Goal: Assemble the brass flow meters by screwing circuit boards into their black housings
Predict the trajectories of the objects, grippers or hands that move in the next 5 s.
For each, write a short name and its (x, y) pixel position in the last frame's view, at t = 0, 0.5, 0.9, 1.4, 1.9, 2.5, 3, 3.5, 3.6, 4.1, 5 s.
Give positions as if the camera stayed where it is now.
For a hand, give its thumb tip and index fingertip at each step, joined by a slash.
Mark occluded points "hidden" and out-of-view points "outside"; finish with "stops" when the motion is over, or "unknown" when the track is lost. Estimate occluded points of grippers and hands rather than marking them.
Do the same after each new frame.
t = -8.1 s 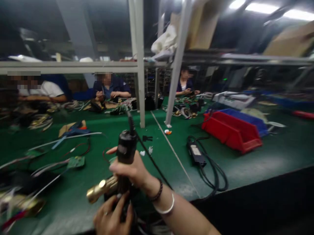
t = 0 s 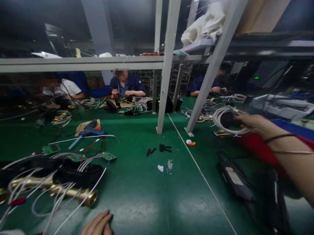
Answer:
brass flow meter with black housing, circuit board and cables: hidden (205, 224) outside outside outside outside outside outside outside outside (135, 234)

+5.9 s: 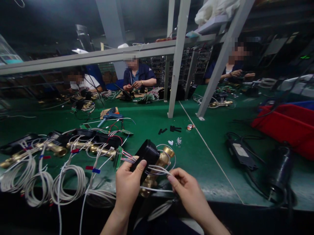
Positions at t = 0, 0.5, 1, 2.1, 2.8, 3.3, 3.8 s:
brass flow meter with black housing, circuit board and cables: (152, 166) (151, 170) (146, 177) (189, 165) (218, 197) (208, 190) (205, 192)
left hand: (144, 159)/(141, 158) (141, 160)/(140, 159) (136, 170)/(132, 168) (139, 198)/(143, 183) (164, 219)/(179, 201) (146, 177)/(145, 179) (149, 200)/(154, 191)
right hand: (169, 174)/(169, 182) (156, 180)/(155, 186) (175, 167)/(172, 166) (186, 173)/(186, 170) (219, 186)/(202, 177) (204, 194)/(206, 195) (198, 187)/(192, 178)

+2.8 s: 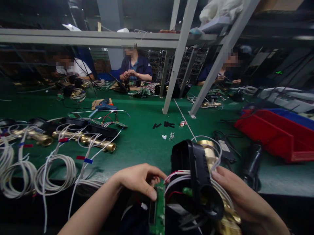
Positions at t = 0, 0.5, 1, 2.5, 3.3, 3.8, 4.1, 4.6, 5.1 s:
brass flow meter with black housing, circuit board and cables: (206, 183) (197, 178) (194, 179) (180, 183) (146, 168) (151, 163) (149, 162) stops
left hand: (160, 203)/(171, 188) (141, 167)/(140, 169) (143, 188)/(147, 180) (138, 140)/(143, 139) (138, 143)/(145, 141) (133, 175)/(132, 161) (128, 168)/(128, 163) (126, 162)/(122, 166) (124, 174)/(124, 180)
right hand: (208, 174)/(192, 167) (193, 182)/(194, 183) (188, 176)/(183, 169) (184, 200)/(170, 196) (151, 164)/(145, 164) (164, 177)/(161, 178) (144, 165)/(139, 161) (140, 161)/(135, 160) (140, 161)/(134, 160)

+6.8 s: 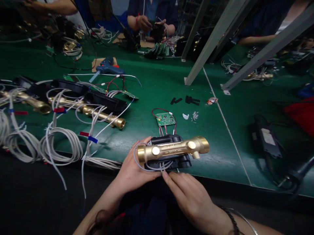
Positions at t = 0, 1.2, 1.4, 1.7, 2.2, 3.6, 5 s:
brass flow meter with black housing, circuit board and cables: (172, 151) (172, 151) (172, 152) (173, 152) (170, 155) (165, 148) (174, 150)
small black plastic clip: hidden hidden hidden hidden hidden (191, 99) (167, 165)
left hand: (158, 173)/(150, 139) (164, 169)/(152, 136) (164, 170)/(151, 136) (164, 170)/(150, 136) (166, 171)/(150, 138) (159, 161)/(147, 133) (163, 163)/(136, 149)
right hand: (174, 187)/(162, 176) (171, 176)/(159, 174) (180, 182)/(167, 178) (180, 180)/(166, 180) (215, 133)/(208, 132) (191, 101)/(191, 101) (182, 176)/(164, 166)

